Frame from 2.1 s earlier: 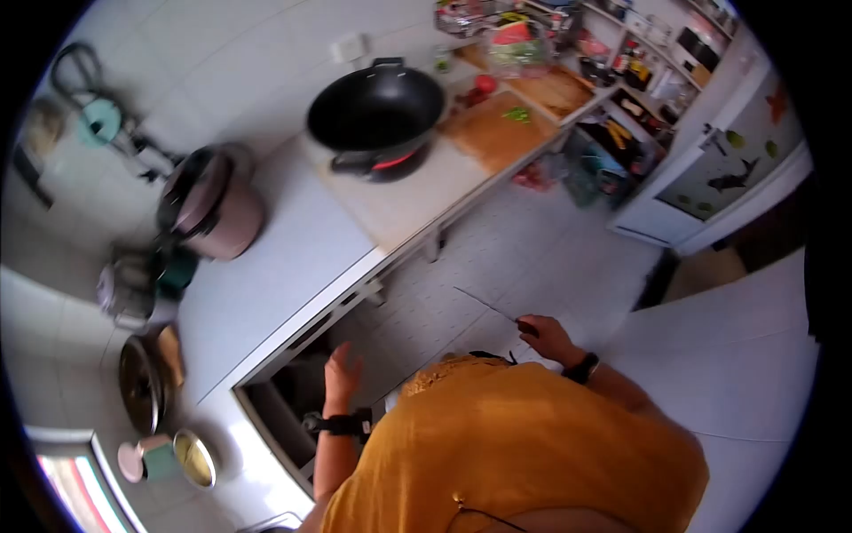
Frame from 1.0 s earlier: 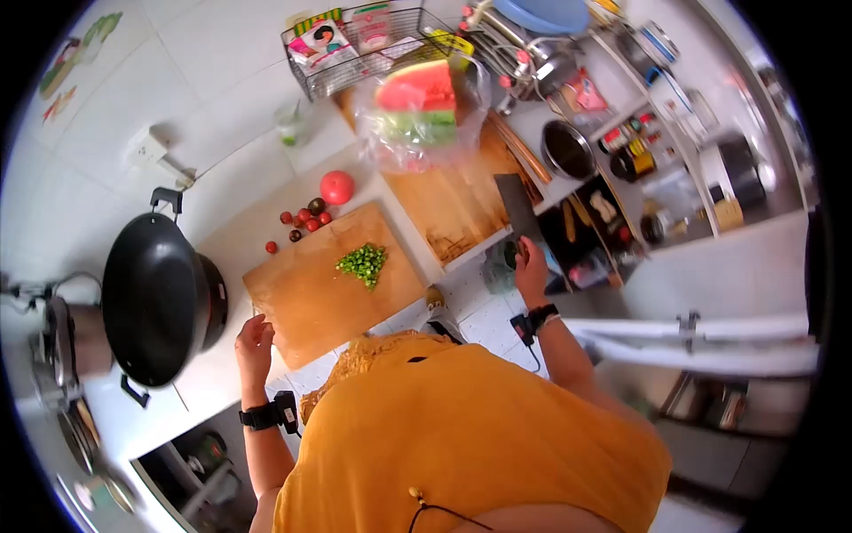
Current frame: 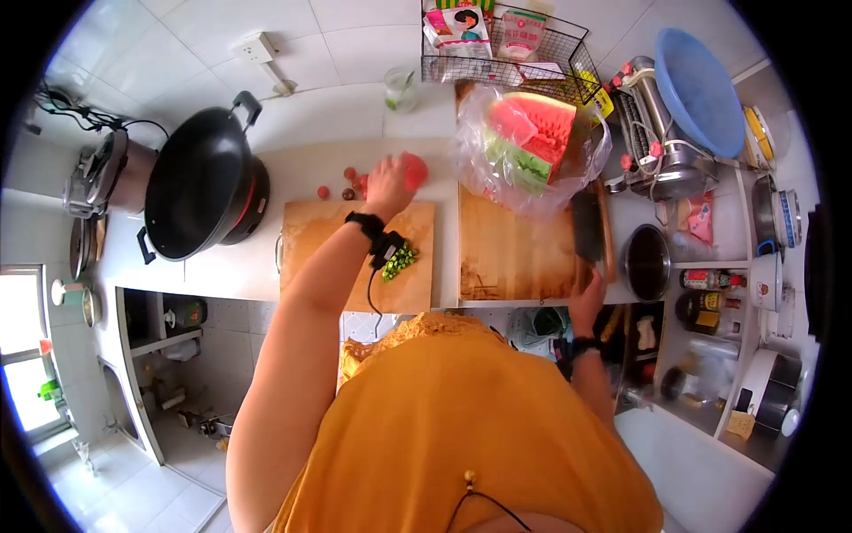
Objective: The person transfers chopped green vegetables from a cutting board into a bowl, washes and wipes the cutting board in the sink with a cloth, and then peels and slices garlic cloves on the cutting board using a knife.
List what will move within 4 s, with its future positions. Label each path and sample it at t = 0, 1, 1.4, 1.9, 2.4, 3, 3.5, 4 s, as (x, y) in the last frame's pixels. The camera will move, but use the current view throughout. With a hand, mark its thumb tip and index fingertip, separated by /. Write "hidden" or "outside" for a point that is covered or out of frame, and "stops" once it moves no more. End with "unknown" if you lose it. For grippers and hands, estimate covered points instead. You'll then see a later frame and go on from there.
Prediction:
wooden cutting board with metal handle: (357, 257) (364, 255) (369, 261) (383, 260) (384, 260) (382, 263) (378, 285) (262, 348)
chopped green vegetables: (398, 259) (398, 259) (402, 260) (418, 261) (420, 259) (418, 261) (410, 278) (247, 332)
left hand: (414, 190)/(405, 153) (291, 280)/(279, 273) (299, 295)/(292, 287) (314, 298)/(308, 286) (308, 293)/(302, 295) (308, 307)/(301, 304) (316, 344)/(319, 333) (246, 430)/(245, 415)
right hand: (578, 284)/(594, 268) (448, 294)/(429, 286) (454, 300)/(438, 291) (469, 303)/(455, 294) (489, 321)/(484, 316) (461, 314)/(457, 318) (448, 325)/(442, 317) (286, 350)/(285, 342)

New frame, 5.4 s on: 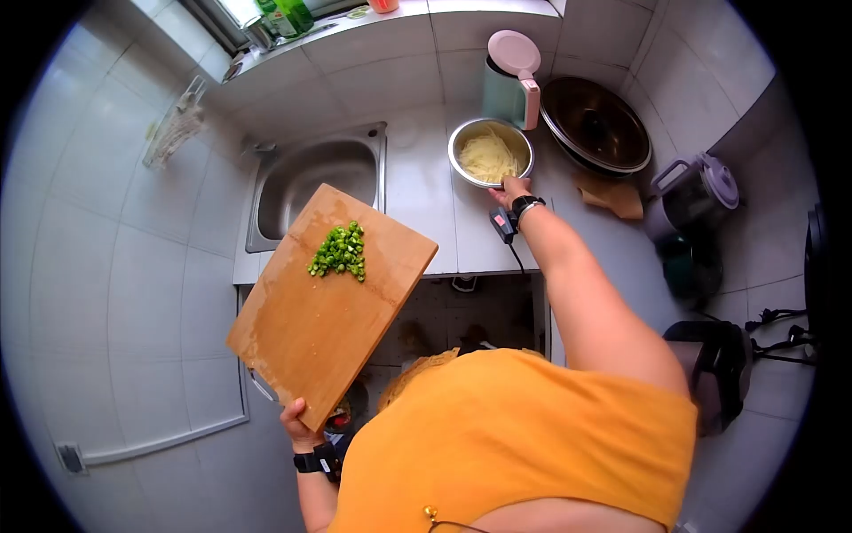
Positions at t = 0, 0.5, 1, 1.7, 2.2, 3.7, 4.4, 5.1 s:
wooden cutting board with metal handle: (332, 302) (381, 287) (405, 275) (416, 260) (406, 272) (388, 272) (378, 274) (366, 290)
chopped green vegetables: (339, 252) (422, 245) (456, 245) (484, 246) (468, 254) hidden (489, 234) (506, 229)
steel bowl of shredded potato: (490, 153) (496, 232) (543, 213) (543, 213) (543, 213) (543, 213) (543, 213) (514, 220)
left hand: (300, 401)/(300, 369) (319, 375)/(324, 338) (342, 355)/(351, 320) (356, 345)/(357, 311) (347, 356)/(346, 321) (334, 360)/(332, 324) (328, 367)/(321, 329) (324, 390)/(312, 351)
right hand: (500, 182)/(507, 178) (525, 237)/(537, 211) (449, 257)/(449, 236) (476, 228)/(476, 218) (500, 227)/(499, 219) (489, 224)/(477, 213) (503, 236)/(494, 231) (481, 289)/(479, 256)

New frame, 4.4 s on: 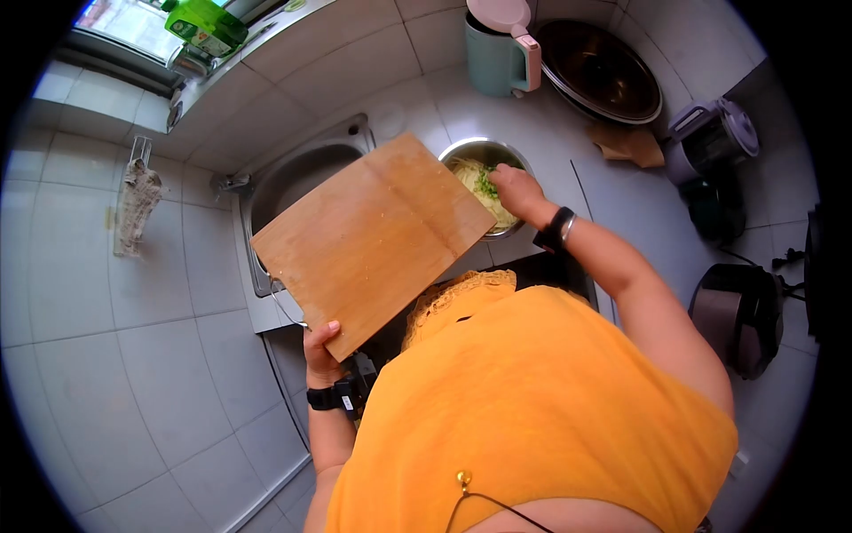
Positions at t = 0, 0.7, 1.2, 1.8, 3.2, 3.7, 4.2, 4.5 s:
wooden cutting board with metal handle: (371, 241) (364, 256) (356, 266) (323, 295) (294, 313) (302, 303) stops
chopped green vegetables: (487, 183) (501, 178) (493, 158) (513, 151) stops
steel bowl of shredded potato: (485, 187) (486, 181) (472, 163) (504, 161) stops
left hand: (334, 326)/(331, 293) (332, 343)/(327, 311) (332, 354)/(324, 325) (321, 355)/(313, 335) (306, 346)/(296, 329) stops
right hand: (501, 184)/(492, 180) (483, 237)/(479, 205) (480, 218)/(472, 190) (424, 196)/(413, 185) (307, 216)/(307, 222) (339, 236)/(338, 228) (284, 300)/(279, 296) (317, 242)/(314, 238)

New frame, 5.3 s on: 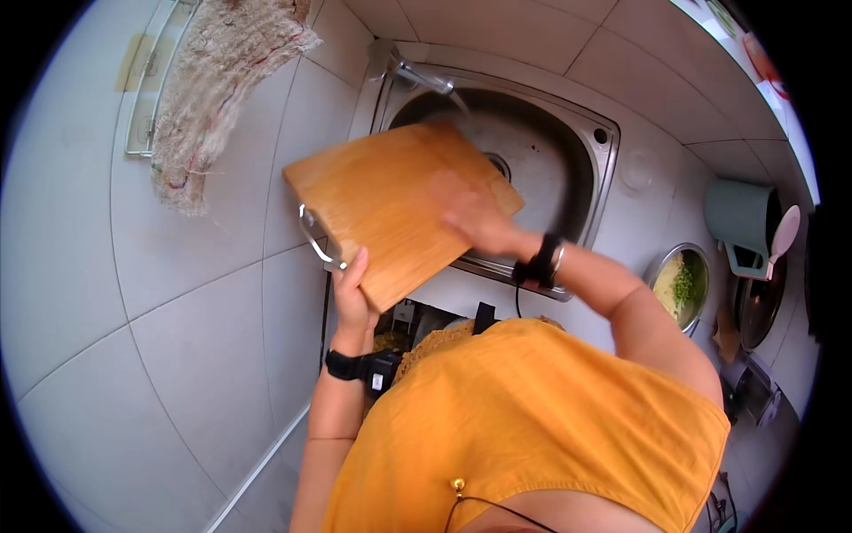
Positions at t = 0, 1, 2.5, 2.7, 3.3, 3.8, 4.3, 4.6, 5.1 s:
wooden cutting board with metal handle: (401, 207) (389, 255) (408, 326) (409, 331) (404, 301) (390, 301) (420, 292) (407, 286) (405, 310)
beige dishcloth: (220, 83) (220, 83) (454, 208) (520, 203) (390, 337) (456, 285) (474, 324) (557, 276) (551, 247)
chrome faucet: (415, 75) (393, 68) (424, 111) stops
left hand: (363, 251)/(362, 231) (363, 310)/(364, 279) (354, 365)/(363, 326) (355, 374)/(364, 332) (343, 340)/(349, 306) (340, 336)/(344, 304) (337, 336)/(348, 299) (330, 336)/(336, 301) (338, 377)/(348, 341)
right hand: (444, 221)/(434, 188) (428, 114)/(401, 89) (442, 191)/(448, 156) (514, 179)/(514, 157) (437, 339)/(418, 333) (463, 292)/(440, 284) (508, 332)/(493, 330) (572, 286)/(558, 278) (545, 219)/(539, 186)

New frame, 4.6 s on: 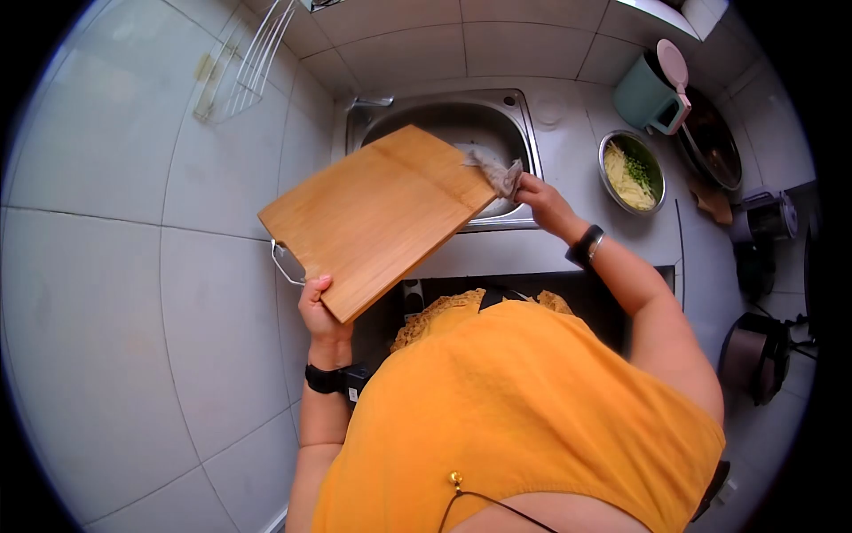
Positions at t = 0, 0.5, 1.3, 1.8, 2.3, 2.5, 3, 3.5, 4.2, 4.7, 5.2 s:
wooden cutting board with metal handle: (379, 217) (375, 212) (393, 225) (365, 244) (399, 245) (465, 269) (596, 387) (585, 490) outside outside outside
beige dishcloth: (497, 175) (478, 152) (279, 108) (251, 86) (225, 64) (225, 64) (225, 64) hidden hidden hidden hidden
left hand: (323, 277)/(326, 253) (332, 299)/(338, 266) (363, 278)/(370, 259) (347, 291)/(350, 268) (349, 299)/(361, 272) (360, 304)/(385, 277) (529, 306)/(540, 311) (611, 442)/(607, 437) (578, 524)/(583, 515) (573, 524)/(582, 509) (567, 518)/(579, 504)
right hand: (526, 197)/(510, 194) (476, 155)/(460, 134) (321, 81)/(300, 62) (247, 27)/(252, 25) (519, 214)/(530, 203) (575, 307)/(569, 286) (611, 450)/(616, 425) outside/(546, 528) outside outside outside

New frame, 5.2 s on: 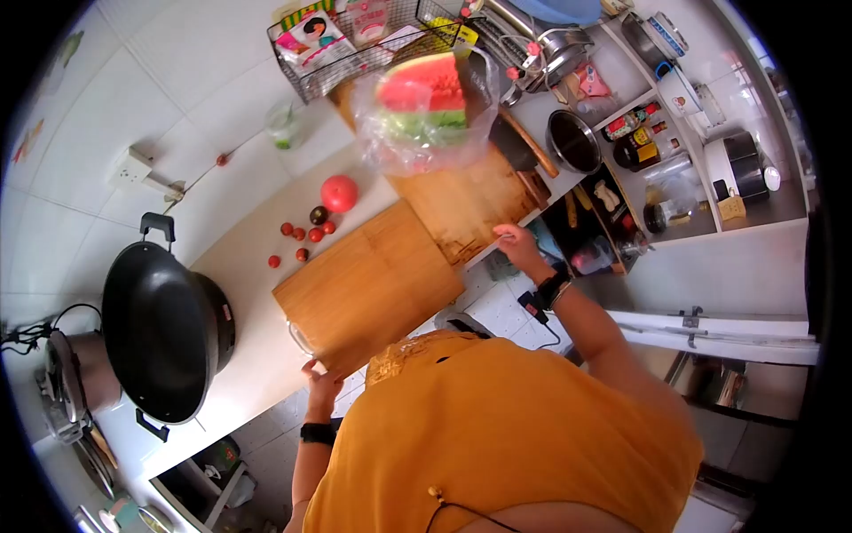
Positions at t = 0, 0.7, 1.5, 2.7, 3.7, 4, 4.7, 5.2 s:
wooden cutting board with metal handle: (369, 289) (349, 293) stops
wooden rolling pin: (530, 144) (530, 144) (514, 121) (518, 133) stops
small dark bowl of garlic cloves: hidden hidden hidden hidden (576, 161) (510, 218) (440, 265) (431, 269)
left hand: (339, 370)/(316, 359) (374, 359)/(357, 366) (397, 359)/(381, 361) (356, 356)/(362, 355) (478, 215)/(485, 192) (528, 230)/(541, 210) (457, 263)/(455, 249) (422, 283)/(424, 276)
right hand: (495, 244)/(493, 232) (523, 189)/(530, 177) (549, 178)/(548, 165) (582, 178)/(579, 180) (596, 168)/(583, 159) (536, 212)/(512, 193) (466, 254)/(444, 241) (457, 259)/(436, 241)

